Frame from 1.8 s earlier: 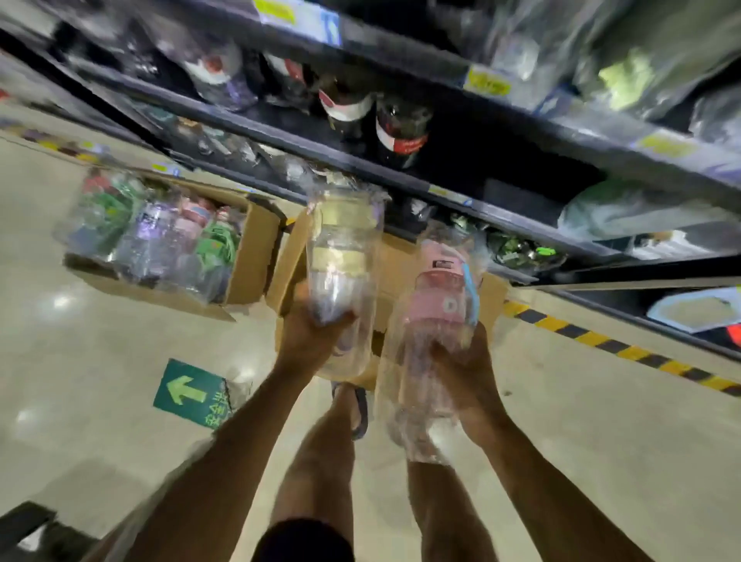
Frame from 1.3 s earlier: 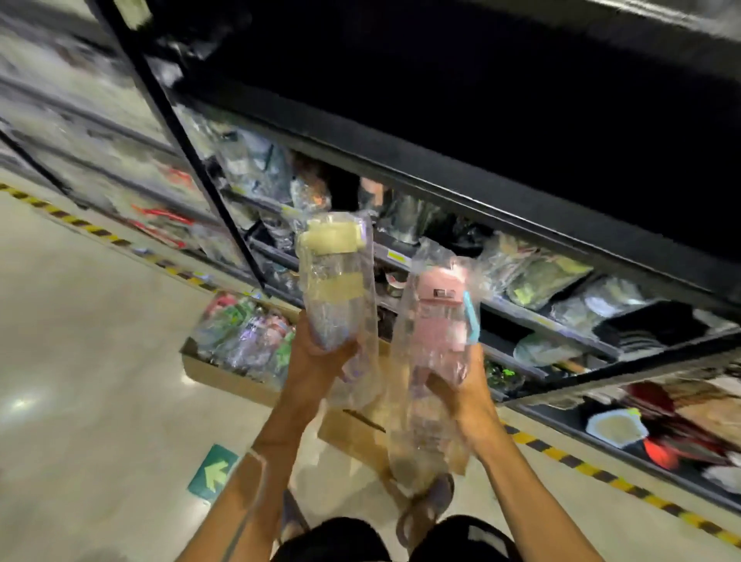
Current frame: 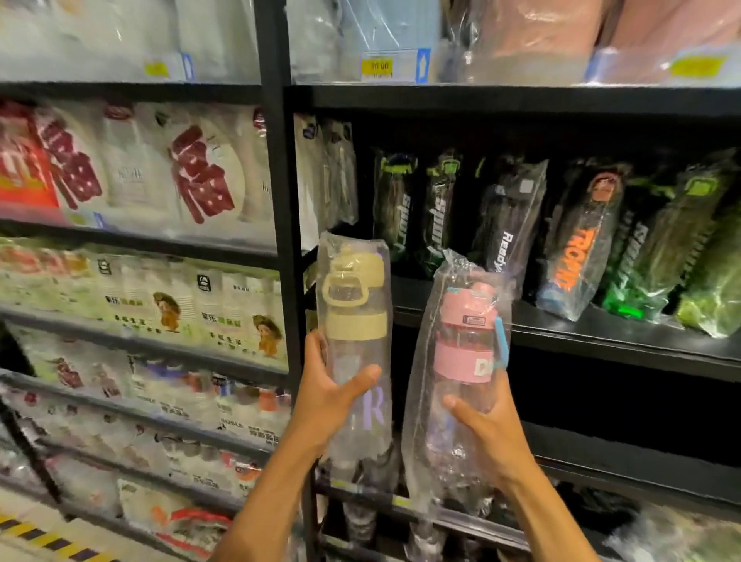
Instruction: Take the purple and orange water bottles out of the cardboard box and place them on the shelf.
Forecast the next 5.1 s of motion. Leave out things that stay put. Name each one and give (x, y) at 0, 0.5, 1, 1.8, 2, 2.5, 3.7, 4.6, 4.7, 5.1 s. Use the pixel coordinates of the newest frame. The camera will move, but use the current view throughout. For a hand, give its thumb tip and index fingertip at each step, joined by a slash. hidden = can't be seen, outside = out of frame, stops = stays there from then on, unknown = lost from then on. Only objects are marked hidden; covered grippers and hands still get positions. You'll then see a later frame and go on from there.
clear bottle with pale yellow lid and band: (357, 351) (367, 255) (373, 231) (380, 231) (382, 230) (382, 228) (385, 225) hidden hidden hidden
pink-lidded bottle with blue strap: (461, 380) (433, 289) (443, 244) (443, 243) (445, 239) (445, 236) (447, 236) hidden hidden hidden
left hand: (381, 370)/(343, 324) (365, 262)/(343, 226) (372, 235)/(355, 209) (387, 258)/(364, 225) (389, 254)/(364, 225) (386, 255)/(363, 232) (385, 256)/(353, 228) outside/(286, 533) outside outside
right hand: (441, 399)/(467, 351) (401, 278)/(452, 252) (406, 243)/(463, 212) (418, 259)/(444, 235) (420, 258)/(443, 254) (419, 260)/(446, 258) (421, 259)/(460, 252) outside outside outside

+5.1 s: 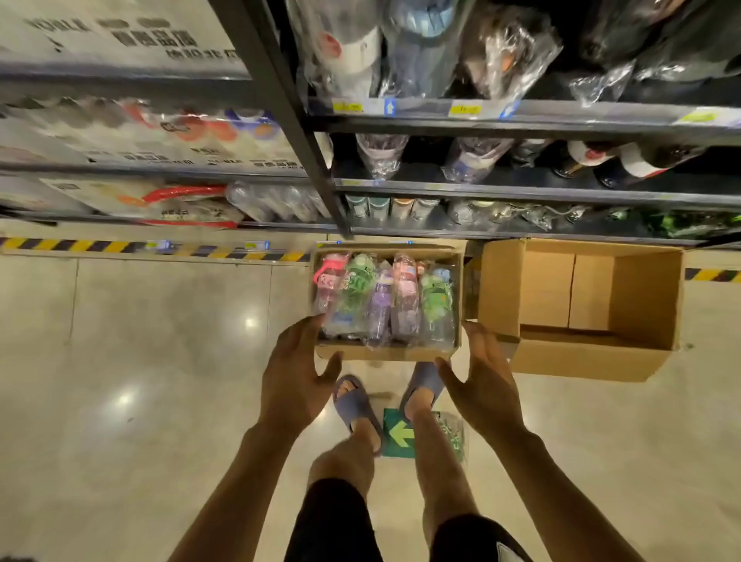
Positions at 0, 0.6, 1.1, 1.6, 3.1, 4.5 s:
green children's bottle with rabbit and letters: (354, 292) (359, 285) (354, 287) (367, 273) outside hidden
green children's bottle with green band: (437, 305) (435, 302) (439, 307) (452, 287) outside hidden
left hand: (343, 359)/(324, 319) (368, 306)/(341, 284) (361, 311)/(345, 291) (382, 304)/(354, 253) outside outside
right hand: (434, 363)/(456, 328) (426, 322)/(448, 313) (426, 323)/(449, 317) (434, 320)/(449, 304) outside outside

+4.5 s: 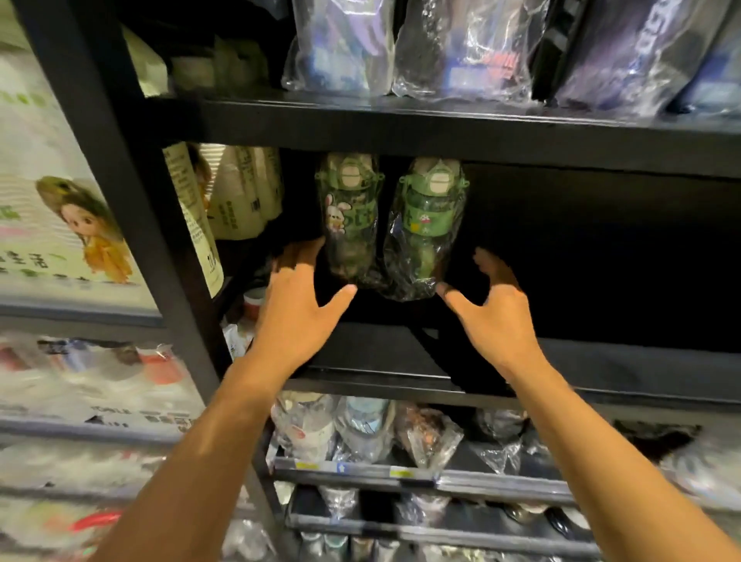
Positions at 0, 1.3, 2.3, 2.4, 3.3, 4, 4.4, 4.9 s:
bright pink children's bottle with rabbit: hidden outside outside outside outside (708, 429) (591, 287) (535, 254)
pale pink bottle with 'Hi' band: hidden outside outside outside outside outside (727, 307) (643, 257)
left hand: (349, 286)/(321, 279) outside outside outside outside (674, 515)/(567, 400) (580, 327)/(536, 291) (543, 295)/(506, 286)
right hand: (438, 284)/(474, 255) outside outside outside outside outside/(739, 404) (675, 308)/(703, 286) (606, 297)/(618, 288)

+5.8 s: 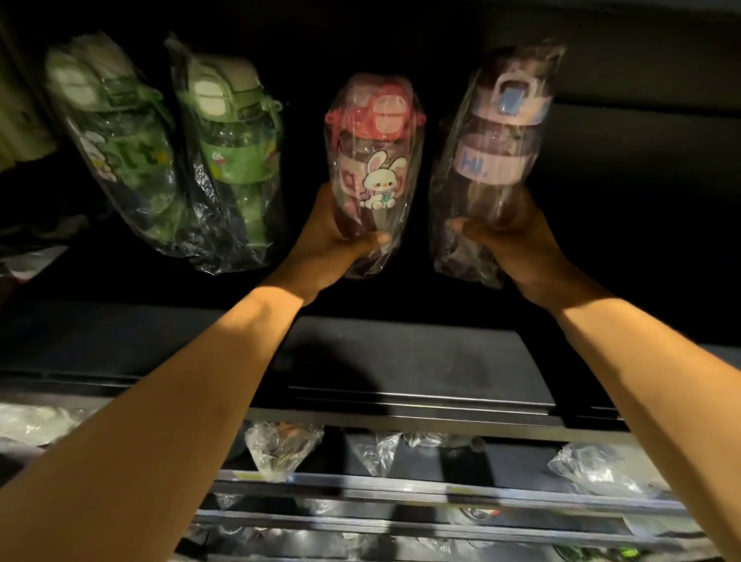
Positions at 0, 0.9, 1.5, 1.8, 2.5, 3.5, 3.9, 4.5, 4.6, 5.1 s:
pale pink bottle with 'Hi' band: (490, 168) (488, 162) (488, 166) (487, 189) stops
left hand: (383, 241)/(357, 180) (392, 242)/(354, 186) (388, 244)/(350, 196) (332, 361)/(307, 307) outside outside outside outside outside outside
right hand: (455, 228)/(480, 178) (454, 244)/(474, 205) (459, 249)/(495, 205) (509, 373)/(545, 316) outside outside outside outside outside outside

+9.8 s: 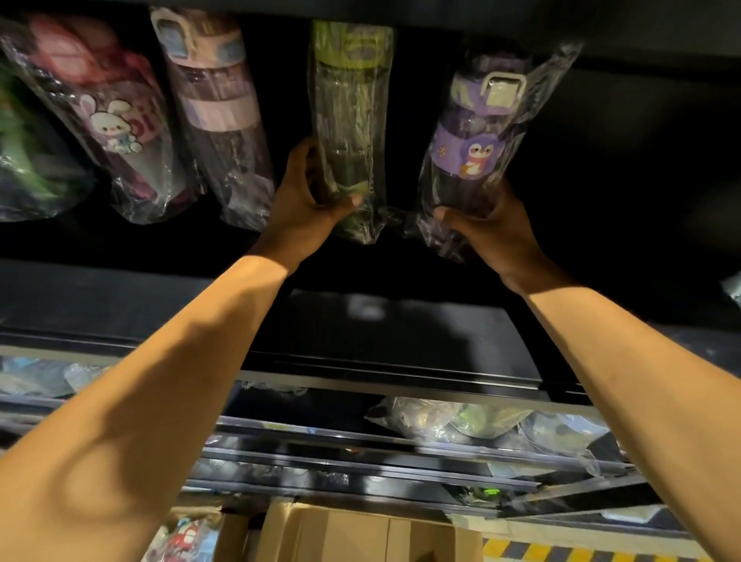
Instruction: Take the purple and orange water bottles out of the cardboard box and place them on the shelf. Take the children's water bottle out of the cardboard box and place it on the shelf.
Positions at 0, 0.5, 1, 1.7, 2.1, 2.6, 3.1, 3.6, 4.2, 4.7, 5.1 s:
tall lime green bottle: (351, 130) (345, 176) stops
purple bottle with penguin: (469, 154) (453, 186) stops
clear children's bottle with red lid and band: (182, 542) (182, 542) (182, 542) (182, 542) (182, 542) (182, 542) outside outside outside outside hidden
left hand: (359, 203)/(317, 149) (264, 318)/(253, 259) outside unknown
right hand: (432, 210)/(465, 170) (482, 339)/(528, 286) outside unknown

